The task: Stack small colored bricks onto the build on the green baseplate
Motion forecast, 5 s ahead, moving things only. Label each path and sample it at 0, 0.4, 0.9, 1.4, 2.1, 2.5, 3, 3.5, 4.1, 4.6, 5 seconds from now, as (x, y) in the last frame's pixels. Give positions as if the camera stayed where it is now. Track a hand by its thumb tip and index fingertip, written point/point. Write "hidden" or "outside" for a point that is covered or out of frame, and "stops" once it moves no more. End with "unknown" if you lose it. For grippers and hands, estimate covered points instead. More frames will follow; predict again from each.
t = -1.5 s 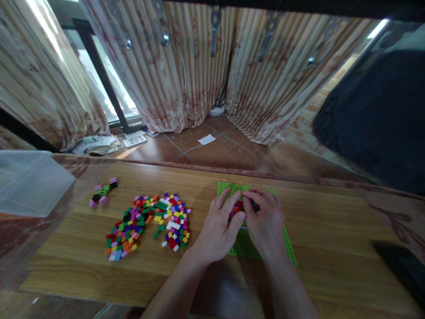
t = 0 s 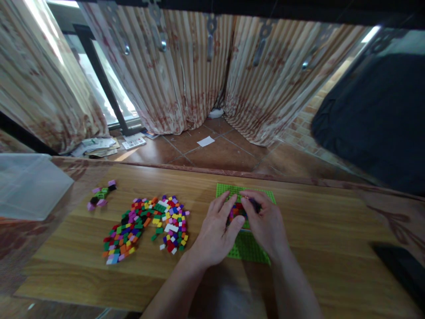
dark green brick: hidden hidden hidden hidden hidden (148, 216) (148, 216) hidden hidden (157, 202) (187, 200)
left hand: (242, 218)/(238, 198) (243, 221)/(240, 198) (234, 213)/(232, 194) (204, 197)/(204, 187) (156, 199)/(158, 192) (148, 205)/(152, 200) (151, 211)/(158, 206) (162, 212)/(165, 206) (162, 214)/(171, 202) (158, 208)/(165, 196) (188, 204)/(192, 193)
right hand: (245, 199)/(239, 194) (242, 197)/(236, 197) (245, 196)/(240, 195) (256, 192)/(252, 191) (182, 241)/(178, 236) (175, 233)/(172, 231) (176, 232)/(174, 233) (179, 230)/(175, 230) (181, 229)/(176, 230) (183, 227)/(178, 229) (246, 202)/(241, 199)

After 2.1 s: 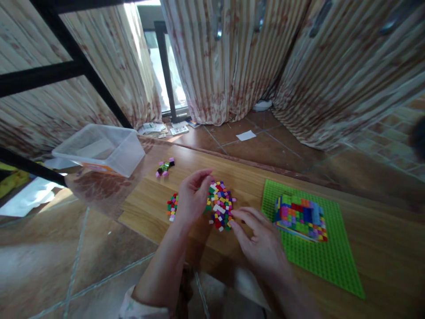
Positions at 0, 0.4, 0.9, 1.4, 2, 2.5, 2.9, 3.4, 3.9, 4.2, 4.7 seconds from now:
dark green brick: hidden (207, 190) (207, 190) hidden hidden (213, 181) (244, 184) (289, 192) (290, 196) (293, 197) (288, 199)
left hand: (214, 177)/(214, 172) (205, 181)/(207, 178) (205, 188)/(210, 185) (212, 191)/(213, 187) (211, 193)/(219, 185) (209, 186)/(215, 178) (240, 189)/(244, 180) (283, 198)/(288, 188) (291, 203)/(291, 191) (289, 205)/(293, 192) (287, 208)/(286, 185)
right hand: (232, 220)/(228, 215) (223, 212)/(219, 210) (223, 211)/(220, 212) (226, 210)/(222, 210) (229, 210)/(223, 210) (232, 209)/(225, 210) (324, 200)/(315, 195) (346, 203)/(336, 201) (330, 203)/(320, 200) (306, 204)/(294, 195) (301, 205)/(291, 197)

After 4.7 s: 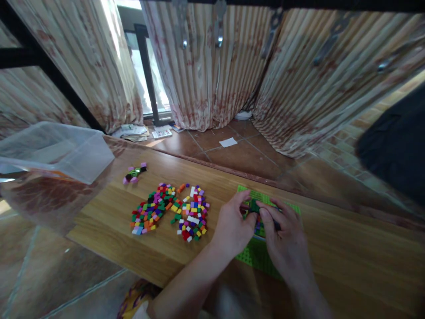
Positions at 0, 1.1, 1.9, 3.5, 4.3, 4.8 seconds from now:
left hand: (254, 215)/(253, 193) (252, 227)/(252, 203) (255, 225)/(252, 202) (256, 230)/(254, 206) (229, 217)/(231, 193) (189, 189)/(185, 176)
right hand: (264, 212)/(257, 205) (258, 212)/(255, 205) (267, 213)/(260, 206) (266, 205)/(272, 198) (306, 219)/(296, 206) (205, 229)/(202, 224)

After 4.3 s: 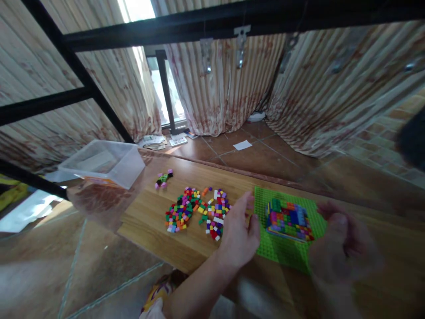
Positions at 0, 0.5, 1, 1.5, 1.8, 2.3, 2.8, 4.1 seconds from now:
long white brick: (218, 221) (218, 221) (218, 221) (218, 220) (218, 220) (242, 208) (272, 206) (297, 208)
left hand: (254, 217)/(255, 195) (215, 191)/(210, 179) (215, 192)/(211, 181) (220, 193)/(216, 184) (222, 193)/(217, 185) (241, 204)/(241, 201) (258, 213)/(258, 204) (269, 223)/(274, 211)
right hand: (338, 219)/(325, 206) (232, 228)/(228, 223) (226, 225)/(223, 218) (224, 226)/(220, 223) (223, 224)/(219, 224) (246, 214)/(241, 209) (282, 215)/(275, 209) (306, 212)/(300, 211)

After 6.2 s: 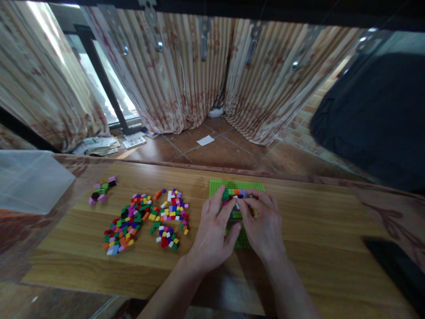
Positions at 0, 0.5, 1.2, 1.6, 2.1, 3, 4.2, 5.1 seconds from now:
second white brick: (170, 195) (170, 195) (170, 195) (170, 195) (170, 195) hidden (190, 207) (187, 213)
left hand: (237, 225)/(238, 201) (243, 229)/(242, 200) (245, 229)/(242, 199) (244, 229)/(240, 199) (214, 209)/(211, 190) (161, 202)/(171, 187) (189, 215)/(193, 194) (189, 216)/(188, 222)
right hand: (241, 199)/(238, 203) (246, 200)/(242, 202) (245, 196)/(248, 189) (244, 195)/(245, 189) (265, 191)/(262, 186) (185, 225)/(179, 221) (192, 211)/(191, 206) (188, 218)/(185, 219)

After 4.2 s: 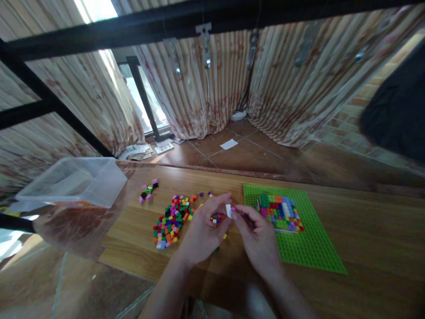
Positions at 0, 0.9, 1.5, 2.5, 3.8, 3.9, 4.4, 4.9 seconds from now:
second white brick: (228, 210) (226, 215) (217, 209) (254, 211) (291, 202) (290, 203) (289, 201) (287, 202)
left hand: (229, 218)/(232, 197) (231, 218)/(229, 224) (223, 211)/(223, 216) (253, 214)/(252, 205) (258, 216)/(257, 209) (258, 216)/(257, 209) (263, 219)/(261, 210) (266, 223)/(267, 211)
right hand: (232, 213)/(229, 209) (229, 221)/(225, 221) (230, 217)/(226, 218) (263, 218)/(253, 210) (301, 202)/(288, 204) (302, 201)/(289, 202) (297, 200)/(286, 197) (295, 200)/(286, 198)

